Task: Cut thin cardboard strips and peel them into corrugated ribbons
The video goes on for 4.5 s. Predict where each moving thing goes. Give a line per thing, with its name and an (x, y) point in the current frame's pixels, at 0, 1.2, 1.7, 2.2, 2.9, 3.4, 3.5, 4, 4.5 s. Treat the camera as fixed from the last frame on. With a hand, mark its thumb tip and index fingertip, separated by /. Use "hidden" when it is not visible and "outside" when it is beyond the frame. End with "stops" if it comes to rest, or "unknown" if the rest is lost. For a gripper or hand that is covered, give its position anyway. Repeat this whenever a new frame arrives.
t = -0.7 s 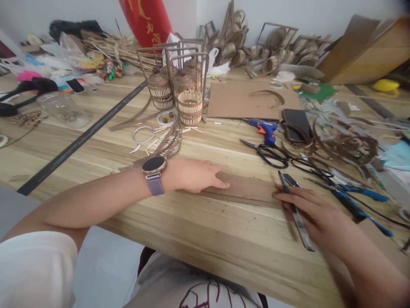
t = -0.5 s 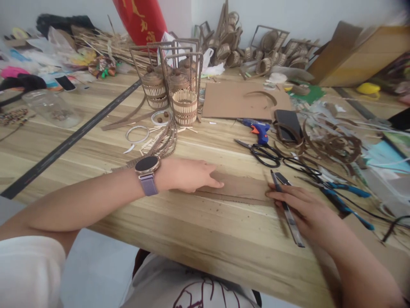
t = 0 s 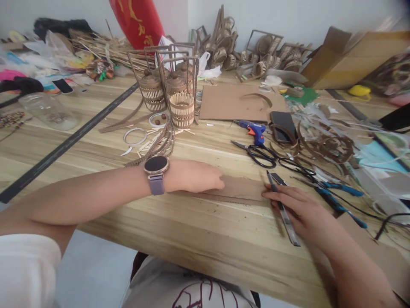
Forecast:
clear pen with black grip: (283, 210) (311, 220) (280, 220) (300, 218) (288, 221) (294, 217) (338, 227) (289, 229) hidden
narrow cardboard strip: (227, 187) (215, 192) (218, 192) (220, 192) (221, 192) (221, 193) (222, 192) (221, 190) (217, 187)
left hand: (209, 184)/(214, 190) (205, 186)/(253, 196) unknown
right hand: (277, 204)/(261, 196) (267, 207)/(265, 206) (244, 205)/(241, 206) (263, 204)/(259, 205) (251, 204)/(247, 205) (259, 204)/(254, 204) (291, 210)/(288, 211) (275, 207)/(262, 195) unknown

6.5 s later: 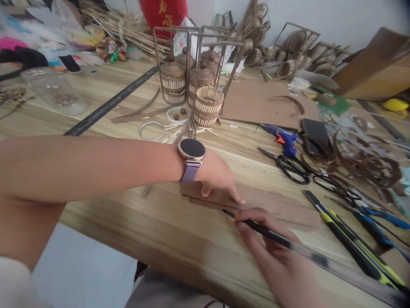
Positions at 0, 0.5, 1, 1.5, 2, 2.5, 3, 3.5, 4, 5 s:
clear pen with black grip: (307, 253) (236, 220) (257, 226) (379, 268) (237, 225) (252, 228) (302, 192) (255, 167) (255, 167) (258, 158)
narrow cardboard strip: (250, 202) (250, 202) (250, 201) (248, 200) (249, 201) (250, 201) (242, 199) (254, 194) (255, 185) (243, 180)
right hand: (245, 221)/(239, 224) (202, 206)/(199, 205) (218, 209)/(215, 210) (307, 233)/(307, 240) (204, 207)/(200, 208) (220, 210)/(217, 212) (299, 189)/(293, 186) (303, 196)/(292, 190) (324, 219)/(313, 212) (277, 169)/(273, 169)

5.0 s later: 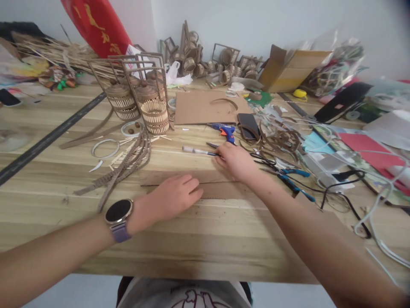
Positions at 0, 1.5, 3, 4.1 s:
clear pen with black grip: (202, 151) (268, 214) (206, 156) (203, 155)
yellow and black utility knife: (255, 188) (255, 188) (255, 188) (295, 229)
right hand: (219, 157)/(218, 158) (236, 198)/(238, 206) (224, 156)/(220, 157) (284, 202)/(273, 210)

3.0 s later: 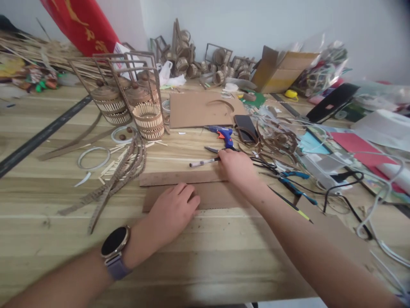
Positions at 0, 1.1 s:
yellow and black utility knife: (296, 210) (299, 240)
right hand: (223, 160)/(219, 161) (293, 213)/(279, 219)

